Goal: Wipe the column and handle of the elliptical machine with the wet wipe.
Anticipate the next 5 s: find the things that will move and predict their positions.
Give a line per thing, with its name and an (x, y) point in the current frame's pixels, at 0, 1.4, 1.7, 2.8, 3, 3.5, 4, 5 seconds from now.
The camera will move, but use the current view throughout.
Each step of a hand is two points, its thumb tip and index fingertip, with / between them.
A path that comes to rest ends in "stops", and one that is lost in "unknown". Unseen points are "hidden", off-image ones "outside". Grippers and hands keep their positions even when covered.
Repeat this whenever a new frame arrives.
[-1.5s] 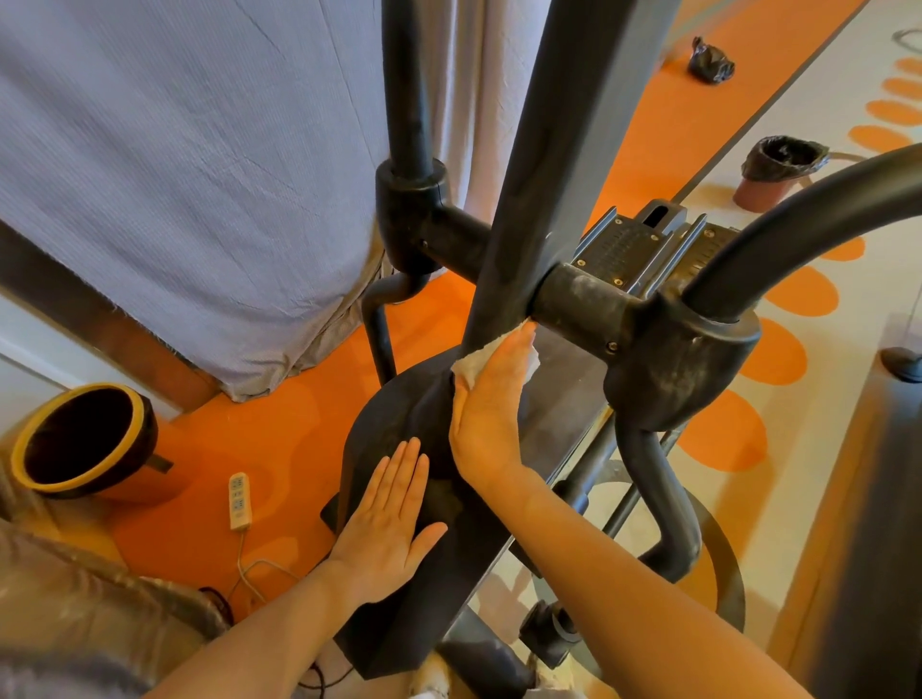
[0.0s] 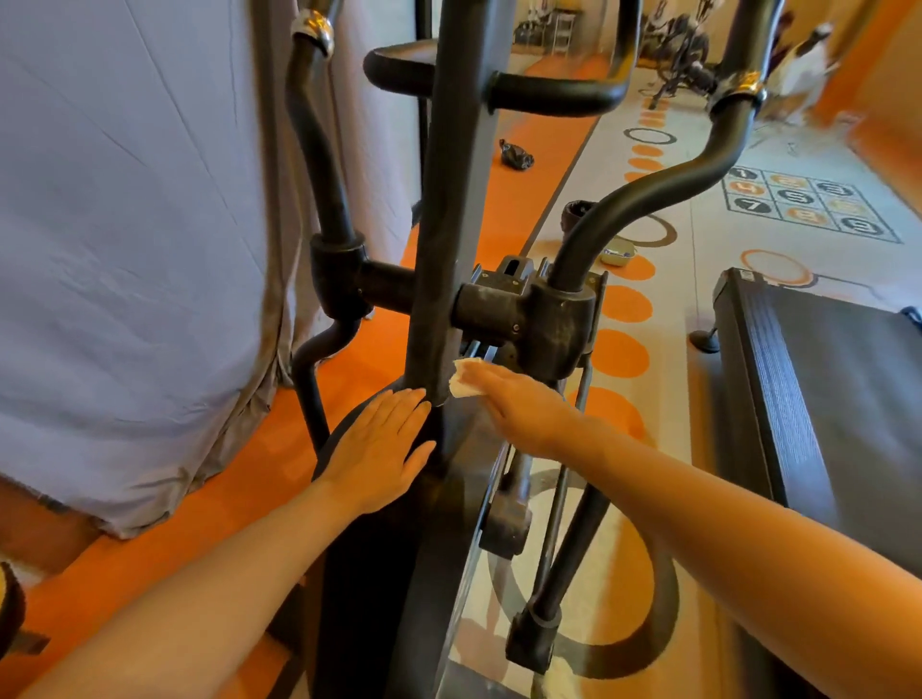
white wet wipe: (467, 379) (488, 302) (484, 296) (541, 309) (546, 312) (559, 336) (560, 330) (570, 318)
left hand: (433, 443)/(421, 411) (425, 311)/(453, 240) (426, 312)/(454, 242) (463, 313)/(449, 246) stops
right hand: (483, 396)/(459, 360) (458, 358)/(476, 280) (446, 346)/(473, 271) (522, 341)/(513, 295) (532, 352)/(516, 307) (533, 370)/(539, 322) (529, 359)/(545, 314) (553, 333)/(558, 289)

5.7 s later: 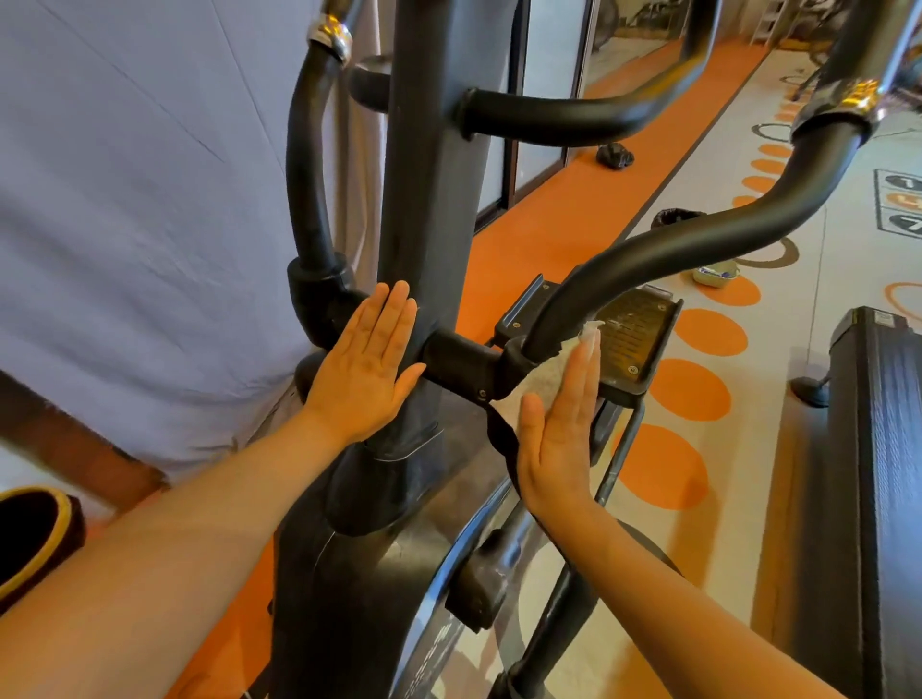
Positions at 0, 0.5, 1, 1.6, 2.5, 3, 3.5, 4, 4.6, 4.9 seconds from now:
white wet wipe: (545, 386) (544, 351) (557, 314) (625, 259) (534, 349) (540, 363) (543, 406) (527, 439) (517, 504) (532, 494)
left hand: (424, 361)/(408, 292) (428, 356)/(407, 290) (428, 355)/(407, 288) (427, 355)/(407, 287) (426, 357)/(409, 290) (424, 360)/(408, 293) (424, 377)/(413, 313) (436, 422)/(430, 359) (459, 508)/(456, 447) (470, 541)/(465, 477)
right hand: (537, 383)/(586, 337) (530, 374)/(559, 309) (525, 341)/(537, 273) (573, 286)/(582, 215) (518, 337)/(545, 342) (528, 413)/(505, 352) (523, 452)/(511, 399) (555, 511)/(493, 449) (560, 546)/(509, 492) (564, 541)/(546, 477)

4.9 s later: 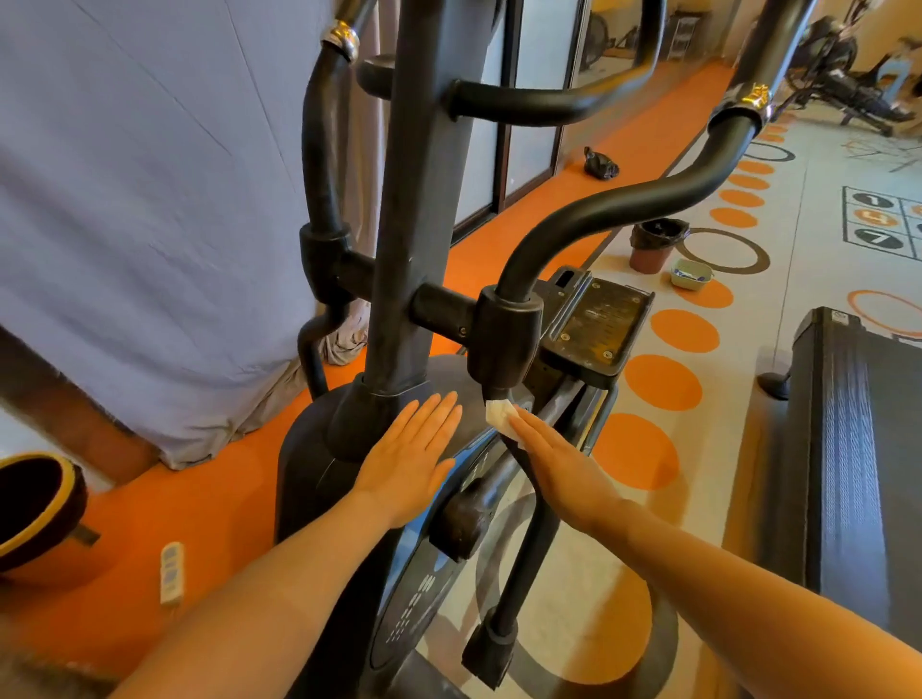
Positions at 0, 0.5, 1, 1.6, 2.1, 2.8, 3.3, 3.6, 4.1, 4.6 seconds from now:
white wet wipe: (503, 418) (547, 401) (513, 427) (508, 415) (510, 429) (523, 442) (529, 457) (543, 461) (549, 494) (549, 508)
left hand: (450, 456)/(447, 407) (448, 480)/(440, 426) (465, 471)/(463, 416) (463, 445)/(496, 397) (461, 449)/(488, 394) (503, 462)/(500, 414) (511, 455)/(504, 413) (527, 459)/(506, 414) (544, 449)/(542, 409) (555, 460)/(566, 424)
right hand: (528, 456)/(515, 403) (520, 418)/(534, 376) (505, 431)/(523, 384) (488, 422)/(501, 390) (513, 478)/(521, 422) (508, 464)/(523, 425) (530, 478)/(533, 442) (535, 481)/(541, 437) (541, 510)/(557, 480) (535, 524)/(555, 494)

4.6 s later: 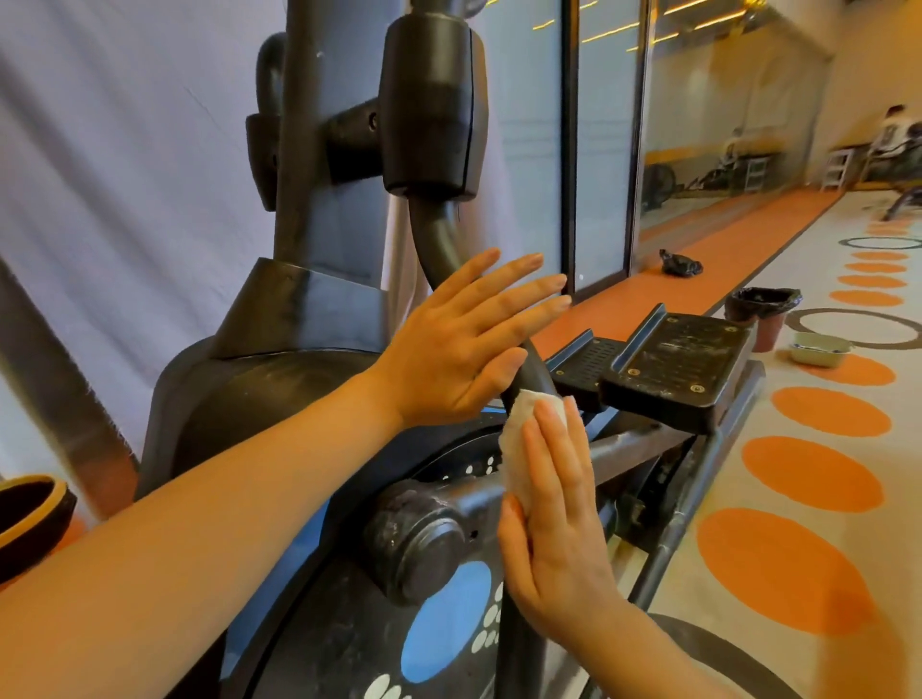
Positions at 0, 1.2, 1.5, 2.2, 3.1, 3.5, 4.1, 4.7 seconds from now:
white wet wipe: (529, 435) (530, 494) (526, 531) (519, 562) (511, 623) (515, 593) (512, 619) (514, 659)
left hand: (534, 332)/(561, 288) (531, 343)/(549, 286) (537, 354)/(543, 288) (549, 376)/(538, 289) (547, 380)/(533, 292) (545, 381)/(529, 296) (537, 382)/(524, 298) (564, 576)/(602, 516)
right hand: (507, 479)/(536, 398) (500, 533)/(533, 462) (506, 571)/(530, 504) (489, 614)/(498, 551) (493, 695)/(460, 640) (494, 668)/(460, 615) (511, 687)/(471, 646) outside

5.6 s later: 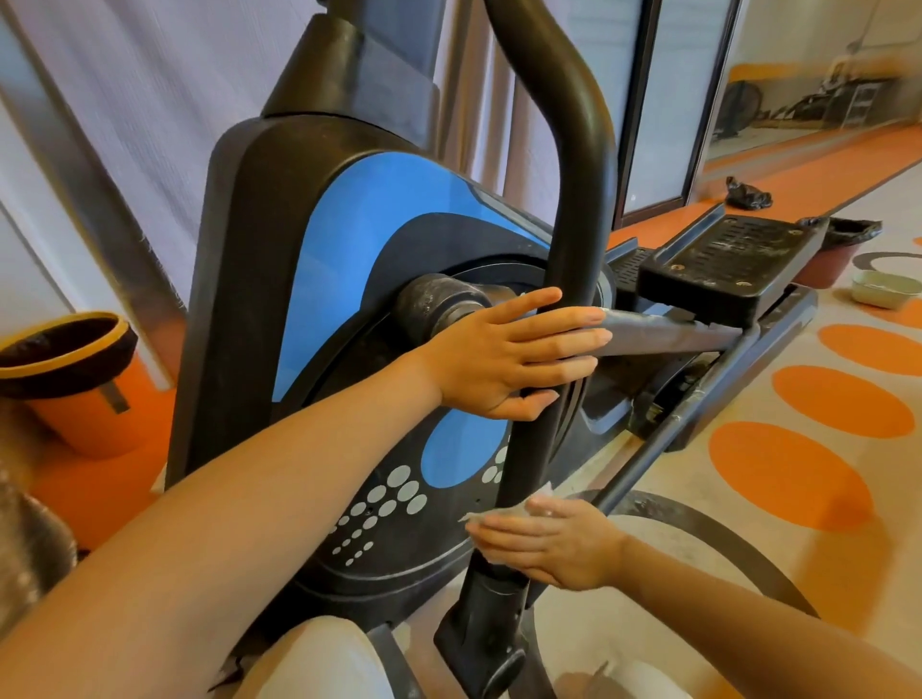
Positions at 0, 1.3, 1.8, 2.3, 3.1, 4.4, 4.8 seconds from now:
white wet wipe: (510, 513) (508, 518) (517, 487) (485, 410) (440, 326) (434, 276) (457, 299)
left hand: (565, 376)/(599, 343) (570, 381)/(600, 342) (491, 380)/(533, 340) (413, 354)/(429, 316) (373, 320)/(378, 299) (357, 317)/(375, 270) (359, 317)/(376, 269)
right hand: (515, 545)/(484, 523) (521, 543)/(480, 518) (524, 530)/(495, 513) (481, 438)/(469, 387) (425, 297)/(432, 285) (434, 278)/(443, 281) (406, 349)/(408, 302)

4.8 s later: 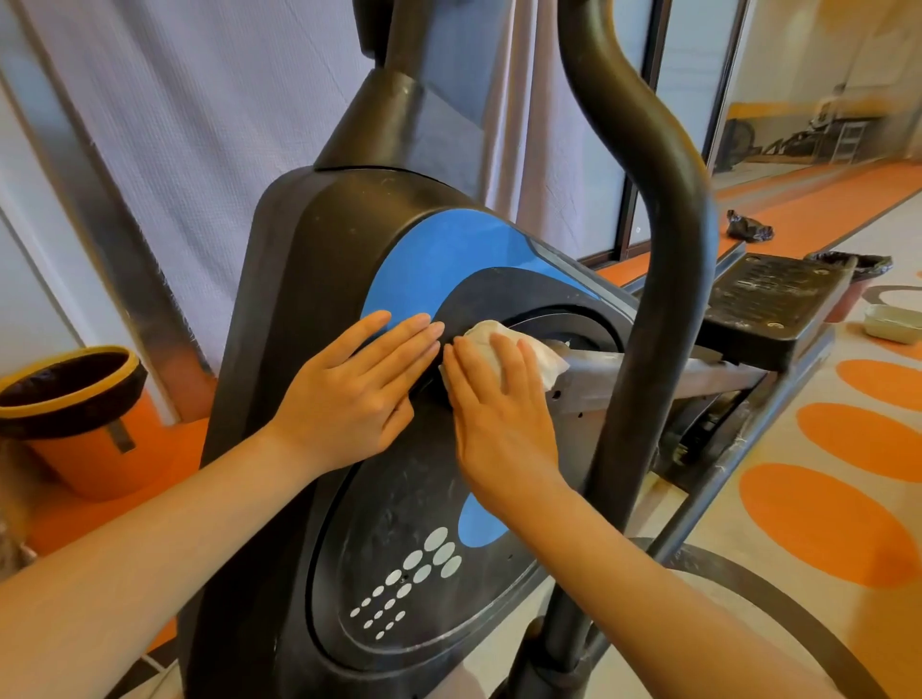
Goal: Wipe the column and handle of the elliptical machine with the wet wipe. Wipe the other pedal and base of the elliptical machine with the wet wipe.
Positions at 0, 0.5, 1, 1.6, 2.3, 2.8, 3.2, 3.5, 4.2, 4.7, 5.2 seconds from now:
white wet wipe: (511, 356) (516, 352) (521, 349) (529, 348) (511, 354) (492, 385) (490, 404) (502, 411) (598, 427) (841, 366) outside
left hand: (412, 378)/(431, 327) (415, 381)/(430, 329) (414, 379)/(428, 329) (418, 380)/(430, 329) (413, 379)/(429, 330) (410, 386)/(424, 340) (410, 422)/(421, 387) (383, 442)/(396, 421) (416, 477)/(401, 448) (585, 323)/(571, 327) outside

